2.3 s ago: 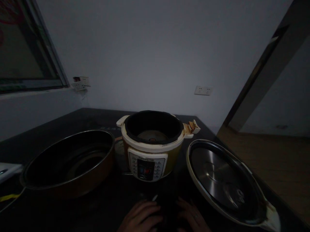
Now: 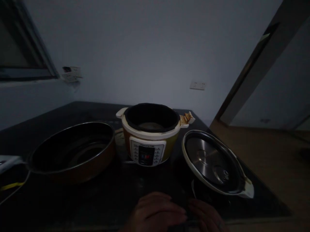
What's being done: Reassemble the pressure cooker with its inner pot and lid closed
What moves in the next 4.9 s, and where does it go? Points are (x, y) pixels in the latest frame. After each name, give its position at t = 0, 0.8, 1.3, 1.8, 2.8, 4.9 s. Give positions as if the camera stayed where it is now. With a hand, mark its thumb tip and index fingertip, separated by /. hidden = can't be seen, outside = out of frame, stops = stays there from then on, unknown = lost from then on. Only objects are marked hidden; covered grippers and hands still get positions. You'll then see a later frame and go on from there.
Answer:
orange inner pot with black lining: (75, 152) (83, 152) (78, 153) outside (166, 93) (152, 115)
left hand: (170, 225)/(185, 221) (35, 151)/(40, 144) (37, 149)/(39, 139) outside (137, 76)/(142, 72) unknown

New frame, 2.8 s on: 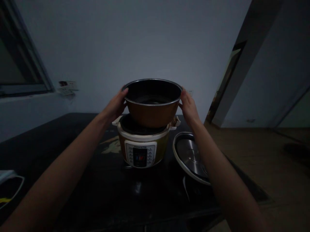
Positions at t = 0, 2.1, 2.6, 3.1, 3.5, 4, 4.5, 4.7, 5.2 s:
orange inner pot with black lining: (153, 102) (144, 121) stops
cream and brown pressure cooker lid: (191, 158) (191, 158) (191, 158) (191, 158) (191, 158) (191, 158) (191, 158) (191, 158) (200, 157)
right hand: (182, 90)/(175, 85) (161, 113)/(160, 118) (159, 120)/(163, 123) (159, 119)/(161, 115) (156, 119)/(154, 117) (159, 118)/(154, 116) (160, 119)/(154, 114) (166, 130)/(161, 121) (225, 151)/(220, 148)

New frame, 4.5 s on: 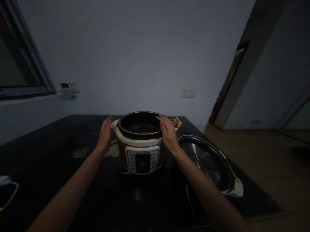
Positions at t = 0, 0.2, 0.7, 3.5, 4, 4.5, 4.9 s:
cream and brown pressure cooker lid: (206, 163) (206, 163) (205, 164) (268, 217) (249, 188) outside outside
left hand: (111, 120)/(113, 116) (110, 133)/(108, 121) (184, 178)/(181, 165) (179, 218)/(180, 181) (176, 197)/(174, 171) (144, 188)/(159, 172) (137, 188)/(159, 192)
right hand: (161, 122)/(155, 117) (168, 135)/(162, 125) (233, 158)/(227, 154) unknown

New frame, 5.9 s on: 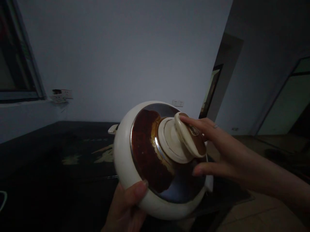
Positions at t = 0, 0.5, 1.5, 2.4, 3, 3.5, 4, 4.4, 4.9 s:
cream and brown pressure cooker lid: (161, 159) (150, 115) (140, 126) (142, 131) stops
left hand: (142, 181)/(150, 166) (158, 118)/(150, 110) (111, 119)/(116, 118) (116, 121)/(119, 119) (116, 121)/(119, 120) (117, 118)/(121, 119) stops
right hand: (187, 158)/(182, 117) (150, 89)/(153, 90) (132, 110)/(135, 109) (133, 115)/(136, 113) (132, 117)/(135, 114) (131, 115)/(136, 114) (131, 116)/(136, 114) (131, 117)/(135, 114) (131, 117)/(134, 114)

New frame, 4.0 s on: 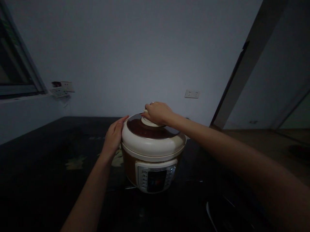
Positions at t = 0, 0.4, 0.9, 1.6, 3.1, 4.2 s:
cream and brown pressure cooker lid: (154, 135) (154, 134) (155, 134) (154, 134) (152, 131) (163, 132)
pressure cooker body with control panel: (152, 170) (152, 170) (152, 170) (152, 170) (152, 170) (174, 171)
left hand: (122, 119)/(128, 117) (122, 118)/(128, 117) (123, 118)/(129, 117) (122, 118)/(129, 117) (119, 123)/(121, 120) (132, 129)/(140, 127)
right hand: (141, 114)/(147, 111) (141, 115)/(146, 111) (142, 116)/(144, 111) (142, 117)/(143, 112) (203, 132)/(194, 130) (195, 126)/(191, 127)

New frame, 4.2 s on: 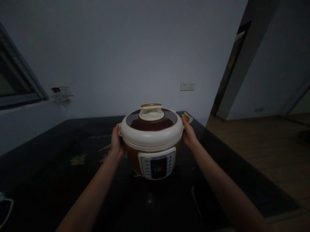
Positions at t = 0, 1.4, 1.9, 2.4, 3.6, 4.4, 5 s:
cream and brown pressure cooker lid: (152, 126) (187, 122) (189, 121) (187, 121) (186, 121) stops
pressure cooker body with control panel: (152, 159) (186, 154) (189, 152) (187, 153) (185, 152) (185, 150) (185, 149)
right hand: (181, 117)/(179, 119) (208, 114)/(208, 112) (210, 114)/(209, 114) stops

